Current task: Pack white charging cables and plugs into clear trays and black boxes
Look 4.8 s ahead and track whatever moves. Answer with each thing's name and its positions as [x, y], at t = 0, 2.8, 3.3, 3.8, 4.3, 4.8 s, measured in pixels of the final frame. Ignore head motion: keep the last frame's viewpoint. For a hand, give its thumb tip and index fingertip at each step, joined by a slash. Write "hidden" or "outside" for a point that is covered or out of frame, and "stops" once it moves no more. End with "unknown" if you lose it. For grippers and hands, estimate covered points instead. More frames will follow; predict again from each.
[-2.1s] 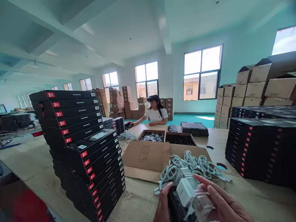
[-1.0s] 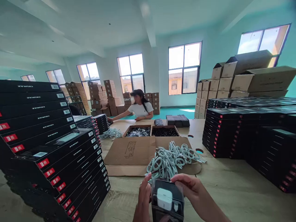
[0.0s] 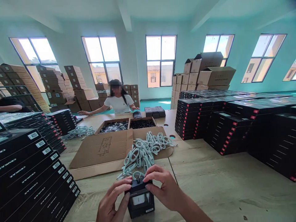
black windowed retail box: hidden [236, 111] [211, 121] [142, 191] [137, 186] [144, 198]
right hand: [146, 185]/[143, 184] [209, 139]/[208, 130] [211, 133]/[208, 126] [147, 209]/[146, 184] [150, 192]/[144, 173] [154, 195]/[146, 183]

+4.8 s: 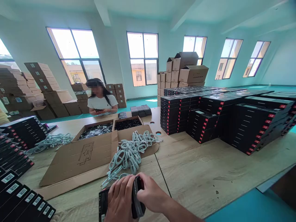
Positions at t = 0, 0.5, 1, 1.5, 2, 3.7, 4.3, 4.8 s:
black windowed retail box: [127, 200] [127, 196] [126, 195] [128, 198] [125, 199] hidden [79, 218] [79, 218]
clear tray with white plug: hidden hidden hidden hidden hidden [160, 180] [150, 185] [150, 185]
coiled white charging cable: hidden hidden hidden hidden hidden [131, 178] [125, 178] [128, 191]
left hand: [132, 200]/[135, 177] [132, 200]/[135, 174] [131, 202]/[136, 176] [133, 208]/[139, 177] [130, 205]/[138, 178] unknown
right hand: [139, 194]/[131, 184] [140, 195]/[129, 181] [142, 196]/[132, 184] [141, 194]/[134, 183] [139, 201]/[131, 185] [153, 164]/[155, 167] [125, 187]/[124, 181] [125, 186]/[132, 188]

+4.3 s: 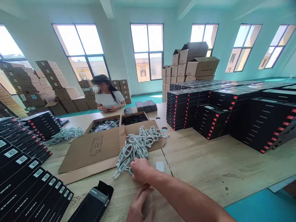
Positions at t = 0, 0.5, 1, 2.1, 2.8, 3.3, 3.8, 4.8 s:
coiled white charging cable: [133, 170] [137, 182] [141, 179] [139, 178] [142, 181] [136, 181] [140, 185] [140, 183]
left hand: [151, 206]/[152, 192] [137, 177]/[139, 176] [137, 184]/[139, 193] [134, 179]/[133, 191] [136, 187]/[141, 200] [132, 182]/[136, 193] [145, 188]/[142, 198] [145, 184]/[145, 189]
right hand: [134, 177]/[132, 172] [134, 177]/[141, 179] [145, 164]/[144, 173] [144, 179]/[153, 183] [150, 157]/[150, 159] [152, 163]/[154, 165] [148, 170]/[147, 169] [142, 181]/[145, 183]

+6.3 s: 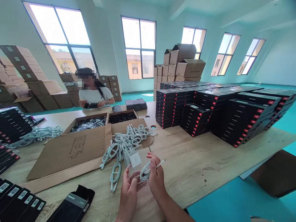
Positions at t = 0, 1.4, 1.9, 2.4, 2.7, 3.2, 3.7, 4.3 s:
clear tray with white plug: [137, 167] hidden hidden [117, 157] [118, 156] [126, 155] [126, 154] [128, 155]
coiled white charging cable: [146, 171] hidden hidden [129, 165] [128, 164] [132, 165] [132, 163] [133, 166]

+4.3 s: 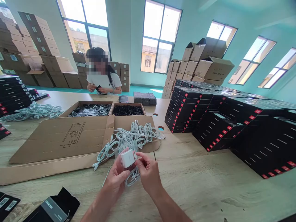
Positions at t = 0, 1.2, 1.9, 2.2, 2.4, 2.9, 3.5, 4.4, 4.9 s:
clear tray with white plug: [130, 165] [128, 167] [124, 169] [123, 170] [124, 169] [130, 159] [129, 161] [125, 162] [123, 159]
coiled white charging cable: [133, 177] [132, 179] [126, 182] [125, 183] [127, 182] [134, 171] [133, 173] [128, 175] [128, 169]
left hand: [131, 169]/[128, 147] [129, 171]/[127, 149] [121, 173]/[120, 150] [119, 175]/[120, 149] [120, 177]/[122, 150] [131, 169]/[129, 151] [132, 172]/[128, 153] [131, 166]/[129, 154] [128, 164]/[126, 150]
right hand: [137, 161]/[134, 154] [137, 158]/[132, 153] [131, 168]/[127, 154] [129, 175]/[127, 155] [131, 176]/[128, 155] [140, 163]/[137, 147] [135, 166]/[135, 149] [135, 157]/[133, 148] [136, 161]/[138, 147]

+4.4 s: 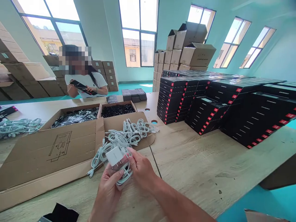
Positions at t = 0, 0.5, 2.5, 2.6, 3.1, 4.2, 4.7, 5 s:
clear tray with white plug: [119, 164] [116, 161] [120, 158] [119, 159] [121, 160] [120, 167] [119, 207] outside
coiled white charging cable: [124, 175] [124, 170] [126, 166] [126, 167] [125, 170] [123, 177] outside outside
left hand: [125, 167]/[122, 154] [121, 165]/[119, 152] [126, 162]/[120, 153] [126, 163]/[119, 153] [125, 166]/[120, 154] [119, 174]/[122, 156] [110, 221]/[118, 192] outside/[118, 202]
right hand: [129, 157]/[126, 147] [131, 160]/[131, 146] [131, 164]/[130, 167] [132, 164]/[129, 167] [129, 167]/[125, 167] [128, 159]/[124, 157] [128, 170]/[119, 165] [122, 180]/[115, 177]

